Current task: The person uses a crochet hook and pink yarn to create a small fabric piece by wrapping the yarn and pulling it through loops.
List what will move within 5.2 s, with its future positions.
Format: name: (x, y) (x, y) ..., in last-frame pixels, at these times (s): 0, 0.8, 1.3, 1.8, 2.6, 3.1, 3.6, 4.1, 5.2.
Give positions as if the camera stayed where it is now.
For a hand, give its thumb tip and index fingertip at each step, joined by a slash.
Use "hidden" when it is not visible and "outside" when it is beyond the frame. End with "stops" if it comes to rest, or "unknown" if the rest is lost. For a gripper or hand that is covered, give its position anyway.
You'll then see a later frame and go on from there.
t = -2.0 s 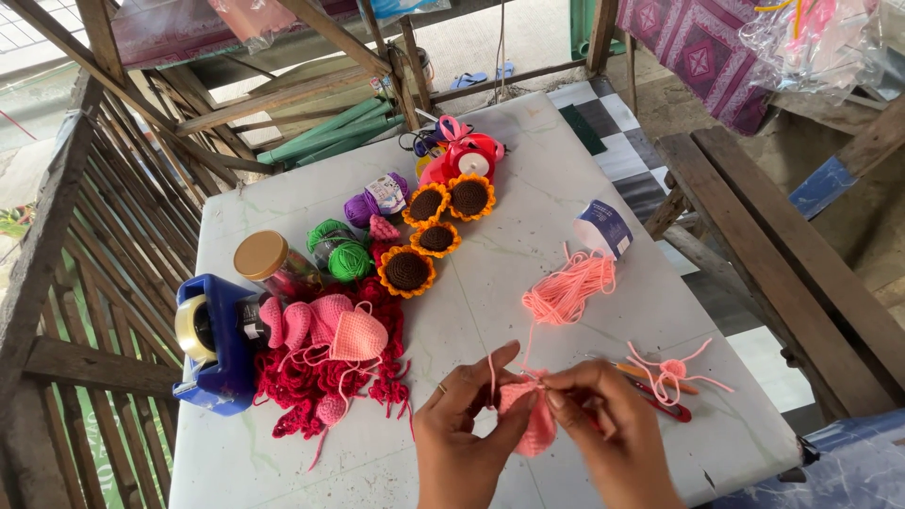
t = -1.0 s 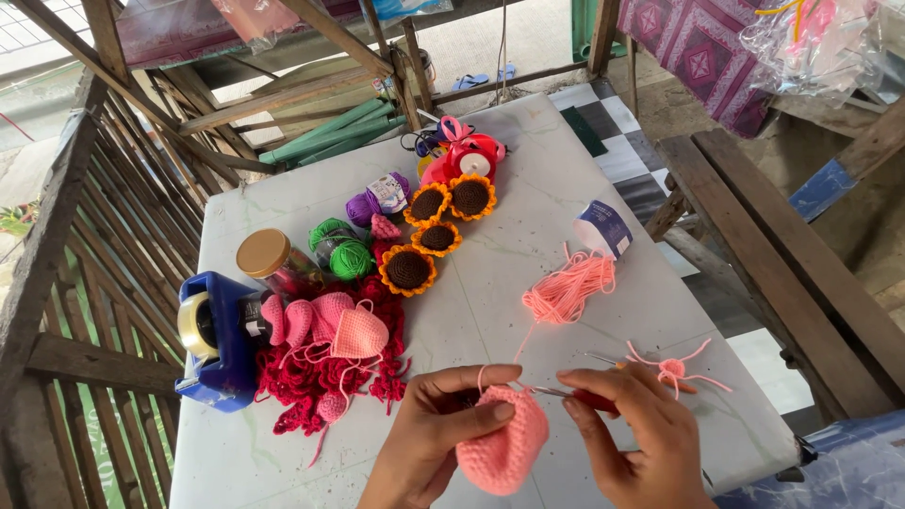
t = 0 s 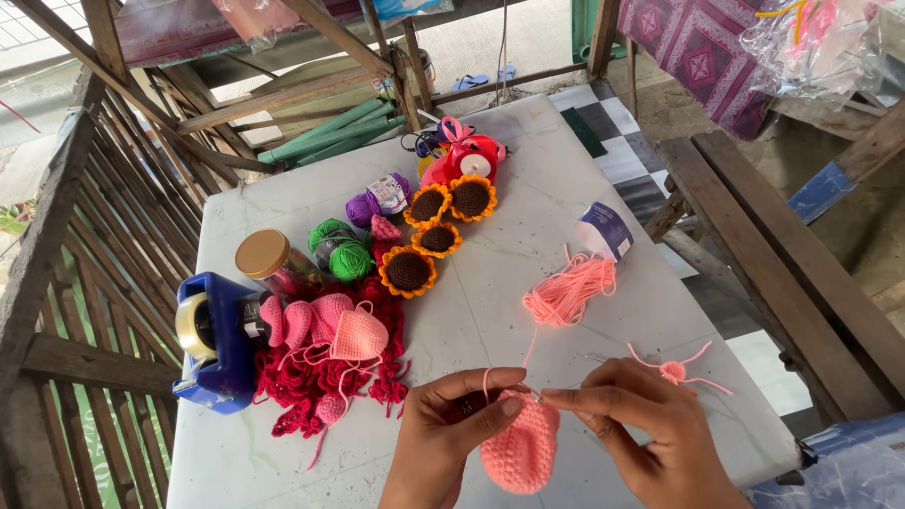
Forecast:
pink crocheted piece: (520, 445) (526, 447) (546, 418) (512, 429) (505, 460) (505, 470) (517, 457) (523, 458) (540, 447)
red-handled crochet hook: (554, 399) (611, 412) (618, 430) (557, 393) (595, 413) (600, 409) (559, 421) (567, 423) (574, 410)
left hand: (520, 405)/(520, 374) (524, 403)/(523, 378) (542, 404)/(552, 392) (513, 394)/(505, 356) (531, 432)/(536, 387) (534, 451)/(540, 414) (535, 428)/(531, 412) (542, 430)/(529, 369) (552, 424)/(543, 401)
right hand: (589, 403)/(551, 395) (596, 397)/(550, 398) (591, 404)/(557, 408) (568, 389)/(542, 377) (581, 404)/(544, 399) (594, 406)/(554, 409) (568, 422)/(546, 409) (581, 424)/(556, 406) (589, 402)/(561, 385)

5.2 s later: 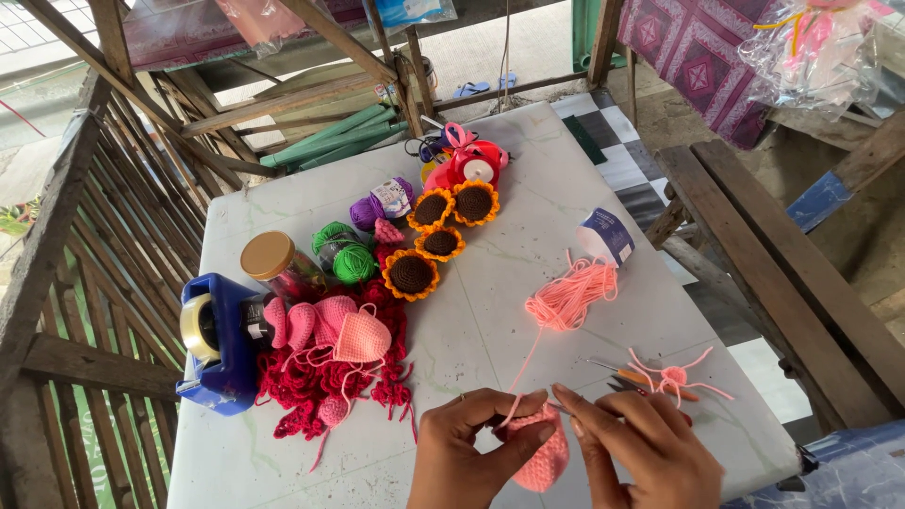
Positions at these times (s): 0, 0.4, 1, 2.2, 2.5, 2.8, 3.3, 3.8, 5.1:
pink crocheted piece: (539, 450) (533, 457) (513, 387) (507, 463) (500, 472) (515, 477) (533, 465) (542, 441) (543, 460)
red-handled crochet hook: (573, 413) (571, 416) (637, 438) (571, 418) (564, 432) (558, 445) (579, 446) (597, 437) (591, 439)
left hand: (551, 428)/(542, 404) (547, 433)/(534, 361) (538, 404)/(547, 393) (530, 434)/(530, 377) (532, 460)/(541, 405) (540, 469)/(552, 419) (536, 417)/(566, 383) (548, 430)/(555, 375) (564, 434)/(538, 378)
right hand: (588, 405)/(560, 388) (585, 418)/(550, 412) (604, 406)/(553, 404) (562, 411)/(537, 404) (562, 421)/(541, 423) (565, 441)/(549, 449) (558, 479)/(554, 462) (565, 450)/(574, 453) (589, 440)/(565, 423)

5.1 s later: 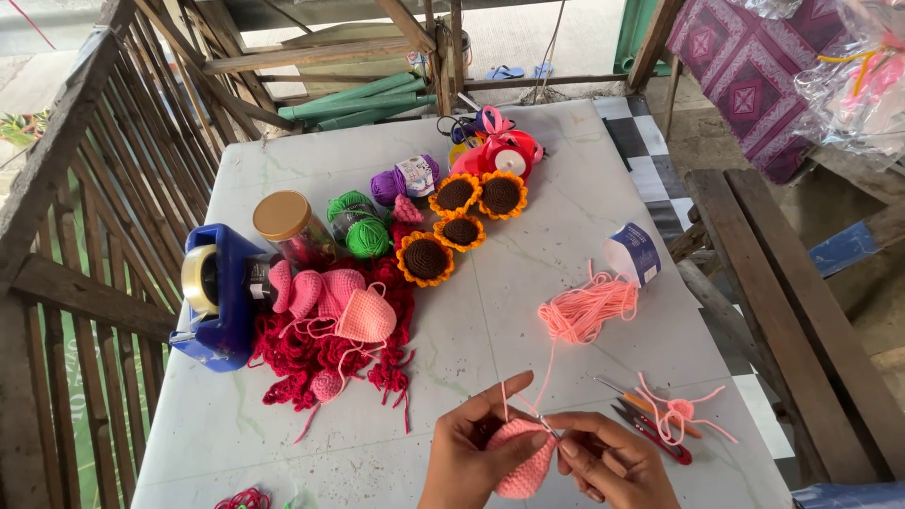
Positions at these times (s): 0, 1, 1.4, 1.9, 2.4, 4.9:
pink crocheted piece: (519, 458) (519, 470) (513, 464) (527, 451) (494, 438) (477, 460)
left hand: (543, 437)/(527, 377) (547, 453)/(540, 379) (542, 446)/(536, 381) (551, 432)/(554, 400) (511, 417)/(506, 382) (519, 460)/(522, 437)
right hand: (566, 445)/(545, 425) (568, 454)/(542, 416) (629, 428)/(563, 425) (578, 421)/(556, 427) (584, 435)/(552, 408) unknown

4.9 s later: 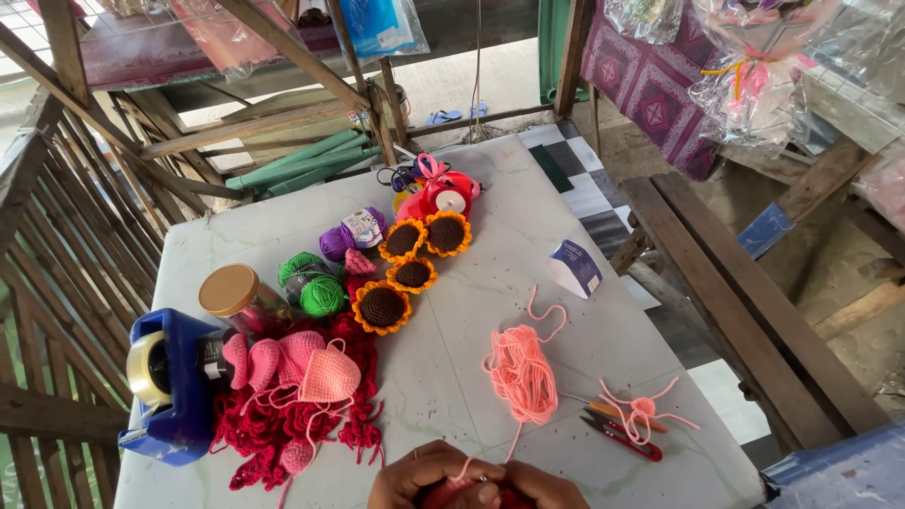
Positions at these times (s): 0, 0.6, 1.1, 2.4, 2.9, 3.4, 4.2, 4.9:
pink crocheted piece: (460, 496) (464, 492) (478, 486) (484, 494) (488, 508) (479, 505) (473, 485) (475, 503)
red-handled crochet hook: hidden (514, 496) (532, 470) (558, 486) (563, 486) (560, 488) (554, 469) (556, 480)
left hand: (500, 488)/(500, 464) (476, 490)/(476, 409) (493, 468)/(467, 408) (516, 469)/(481, 426) (511, 494)/(489, 424) (495, 480)/(485, 431) (501, 463)/(475, 421) (485, 475)/(478, 430)

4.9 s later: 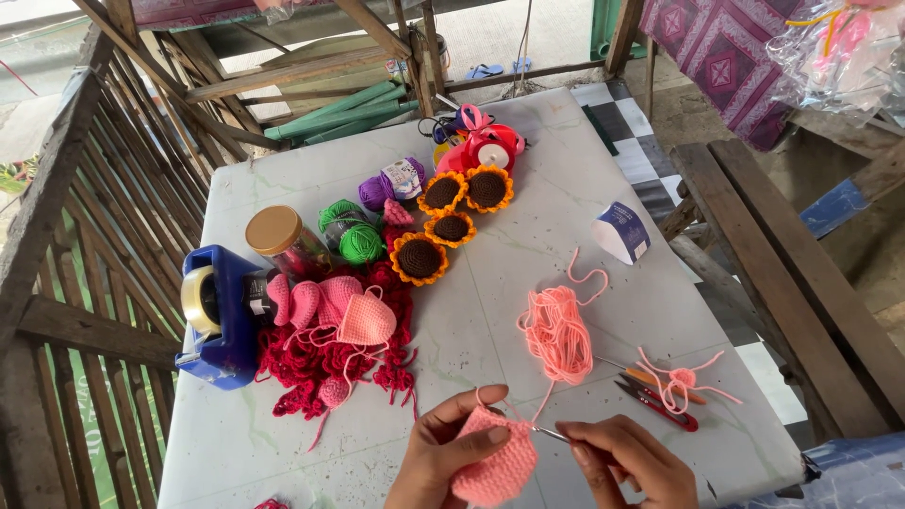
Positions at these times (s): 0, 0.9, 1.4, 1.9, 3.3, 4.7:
pink crocheted piece: (495, 460) (510, 451) (513, 460) (502, 456) (532, 453) (489, 442)
left hand: (506, 435)/(502, 392) (544, 436)/(514, 385) (539, 442)/(516, 380) (515, 432)/(506, 388) (539, 446)/(552, 431) (514, 426)/(499, 384)
right hand: (576, 440)/(559, 430) (550, 438)/(548, 410) (563, 439)/(550, 409) (575, 445)/(555, 437) (563, 447)/(551, 413) (560, 442)/(552, 415)

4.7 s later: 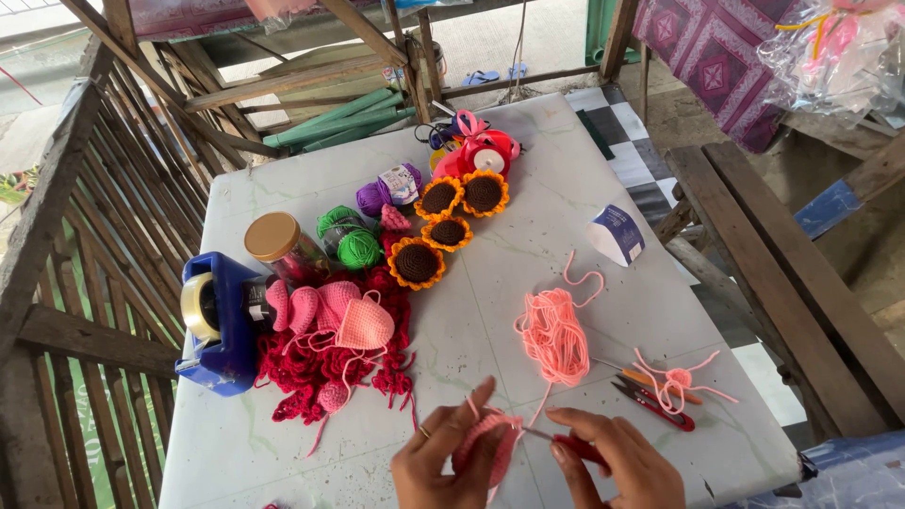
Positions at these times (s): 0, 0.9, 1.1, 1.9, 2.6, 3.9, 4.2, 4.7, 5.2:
pink crocheted piece: (488, 445) (517, 470) (521, 464) (531, 471) (510, 466) (524, 467) (511, 470) (537, 491) (544, 507)
red-handled crochet hook: (574, 445) (577, 455) (577, 454) (572, 450) (594, 454) (590, 461) (582, 449) (582, 474) (573, 488)
left hand: (512, 430)/(498, 387) (518, 441)/(513, 414) (535, 441)/(533, 424) (546, 457)/(548, 425) (513, 439)/(505, 398) (533, 447)/(521, 405) (508, 439)/(509, 417) (543, 498)/(564, 437) outside/(576, 453)
right hand: (559, 445)/(550, 418) (579, 455)/(553, 448) (578, 448)/(554, 438) (552, 447)/(535, 423) (581, 446)/(560, 443) (560, 442)/(559, 407) (579, 448)/(555, 431) (551, 490)/(546, 469) outside/(546, 497)

